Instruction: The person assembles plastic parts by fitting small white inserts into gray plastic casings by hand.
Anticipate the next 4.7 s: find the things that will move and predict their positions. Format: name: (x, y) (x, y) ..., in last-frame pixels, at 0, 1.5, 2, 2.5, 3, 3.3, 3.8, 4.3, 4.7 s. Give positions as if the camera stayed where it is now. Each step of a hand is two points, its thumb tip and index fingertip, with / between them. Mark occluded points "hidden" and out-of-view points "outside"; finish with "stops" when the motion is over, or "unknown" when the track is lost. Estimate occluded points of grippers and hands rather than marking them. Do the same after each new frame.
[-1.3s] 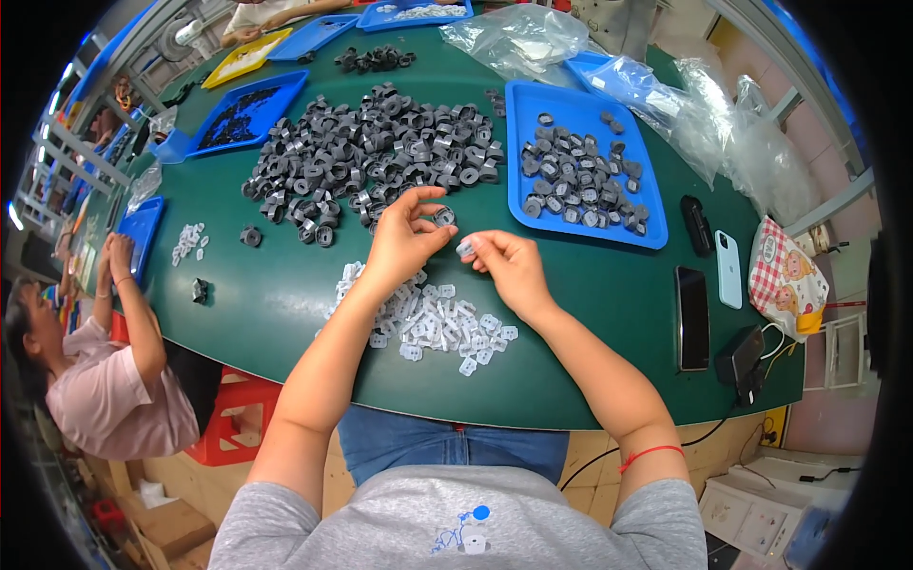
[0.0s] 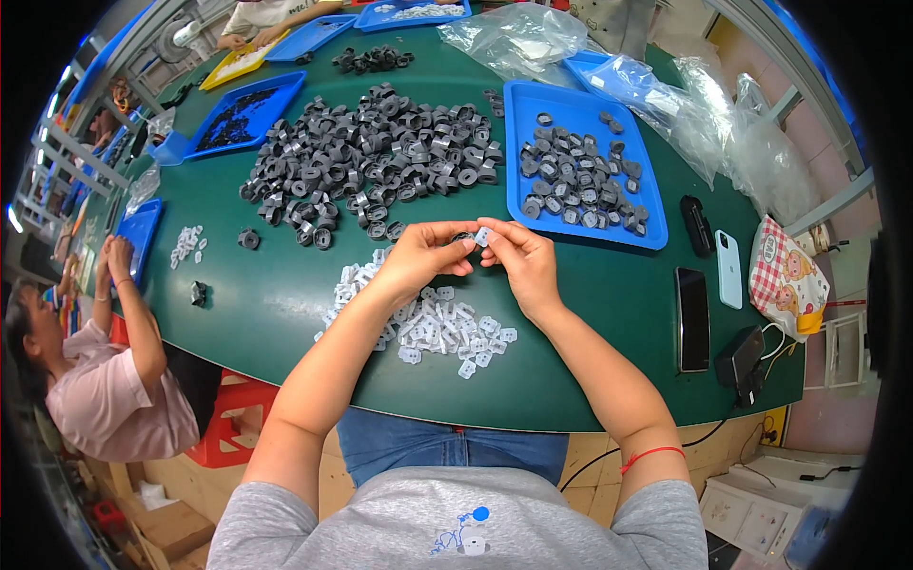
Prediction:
left hand: (469, 243)/(477, 230) (459, 242)/(466, 214) (461, 244)/(467, 217) stops

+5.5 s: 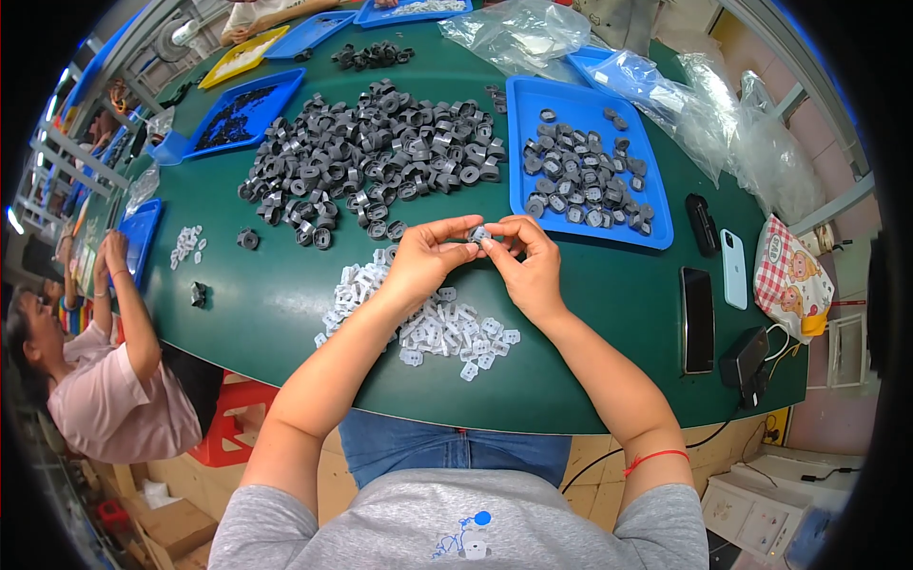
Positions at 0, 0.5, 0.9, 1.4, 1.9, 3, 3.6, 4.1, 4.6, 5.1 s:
right hand: (488, 245)/(491, 231) (491, 241)/(496, 245) (490, 238)/(497, 231) (483, 244)/(482, 240) (483, 241)/(479, 238) (477, 248)/(473, 240) (487, 237)/(479, 233) (486, 237)/(477, 231) (487, 237)/(481, 226) (501, 240)/(491, 221)

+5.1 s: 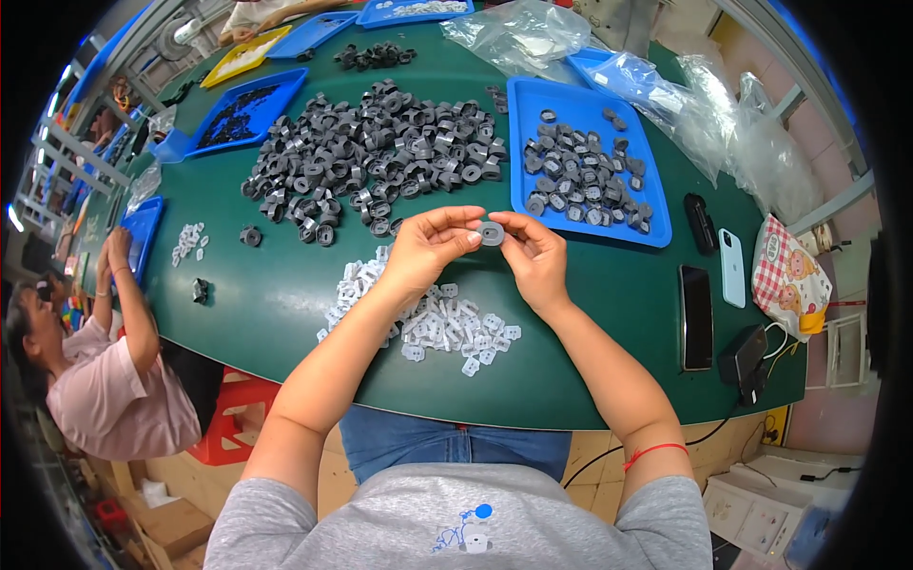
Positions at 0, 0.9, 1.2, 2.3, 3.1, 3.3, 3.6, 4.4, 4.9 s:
gray plastic casing: hidden hidden hidden (413, 215) (432, 215) (439, 210) (449, 217) (465, 225) (465, 224)
small white plastic insert: hidden hidden hidden hidden hidden (452, 249) (486, 225) stops
left hand: (476, 237)/(478, 216) (473, 237)/(480, 226) (471, 238)/(479, 223) (425, 220)/(420, 201) (449, 220)/(450, 204) (442, 214)/(448, 196) (448, 220)/(456, 202) (465, 241)/(467, 212) (463, 241)/(468, 213)
right hand: (502, 238)/(493, 218) (493, 242)/(488, 224) (496, 235)/(492, 219) (440, 287)/(422, 269) (441, 294)/(431, 275) (455, 252)/(442, 241) (498, 225)/(480, 218) (492, 232)/(488, 216) (497, 233)/(488, 214)

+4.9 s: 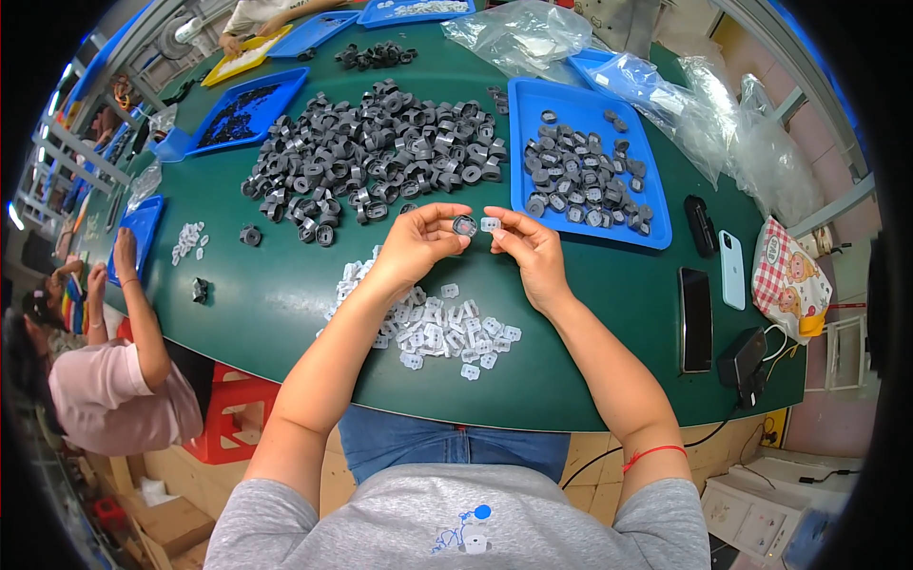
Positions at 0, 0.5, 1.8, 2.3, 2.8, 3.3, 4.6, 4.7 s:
right hand: (496, 234)/(487, 215) (499, 233)/(488, 214) (498, 230)/(488, 216) (497, 231)/(488, 217) (491, 236)/(483, 221) (498, 234)/(492, 223) (497, 228)/(490, 234) (497, 227)/(491, 234)

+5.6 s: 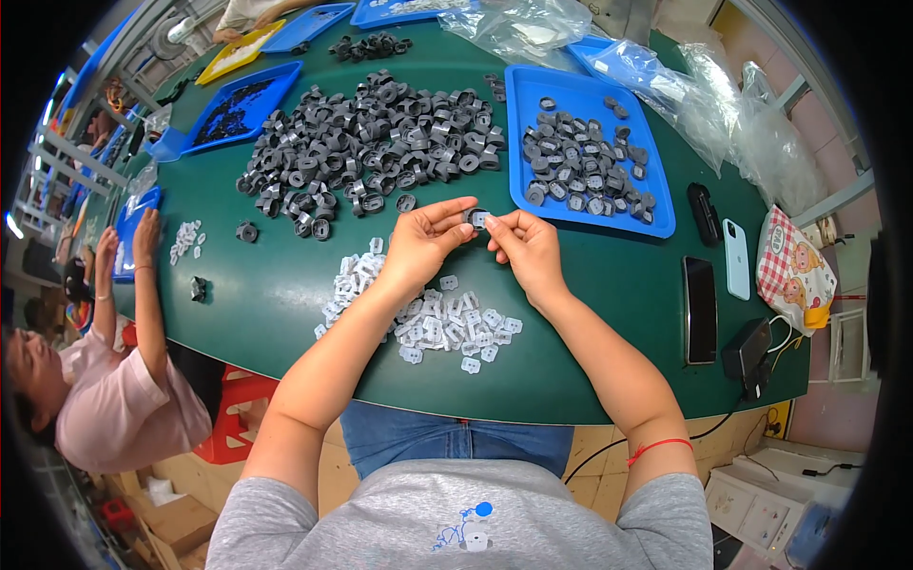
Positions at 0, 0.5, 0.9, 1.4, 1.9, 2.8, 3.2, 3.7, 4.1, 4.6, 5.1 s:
left hand: (471, 229)/(471, 203) (472, 231)/(475, 203) (475, 233)/(478, 206) (476, 236)/(479, 208) (469, 236)/(470, 219) (472, 233)/(472, 221) (473, 240)/(477, 225) (470, 236)/(473, 218) (474, 240)/(475, 214) (469, 236)/(474, 209) (466, 232)/(469, 207)
right hand: (488, 222)/(490, 233) (490, 222)/(491, 229) (490, 224)/(480, 214) (488, 225)/(481, 217) (478, 230)/(476, 224) (479, 229)/(477, 226) (479, 230)/(479, 229) (480, 228)/(477, 227) (483, 224)/(479, 220) stops

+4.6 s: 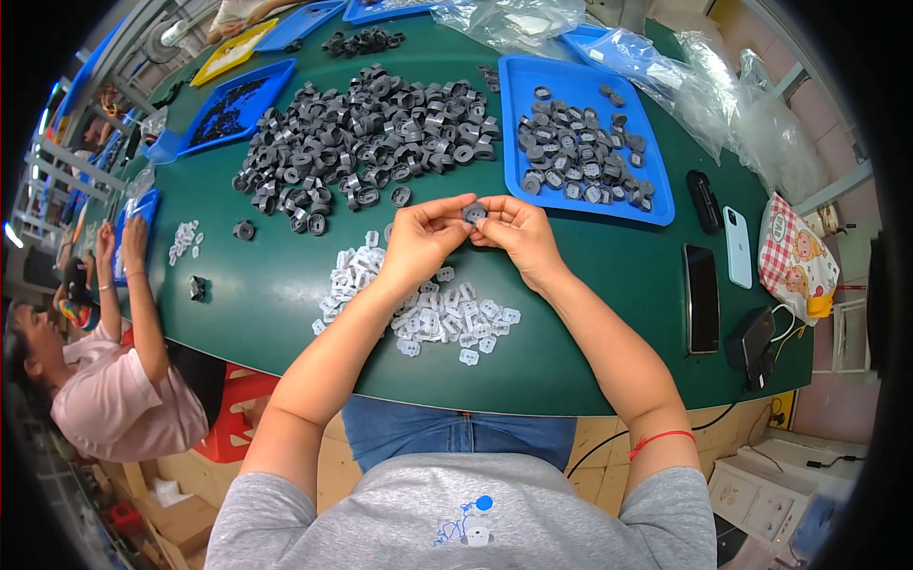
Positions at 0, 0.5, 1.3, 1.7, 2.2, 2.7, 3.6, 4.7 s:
left hand: (466, 226)/(471, 200) (463, 223)/(466, 197) (462, 220)/(465, 196) (462, 220)/(465, 197) (461, 220)/(466, 197) (459, 214)/(464, 194) (466, 214)/(468, 204) (415, 208)/(412, 186)

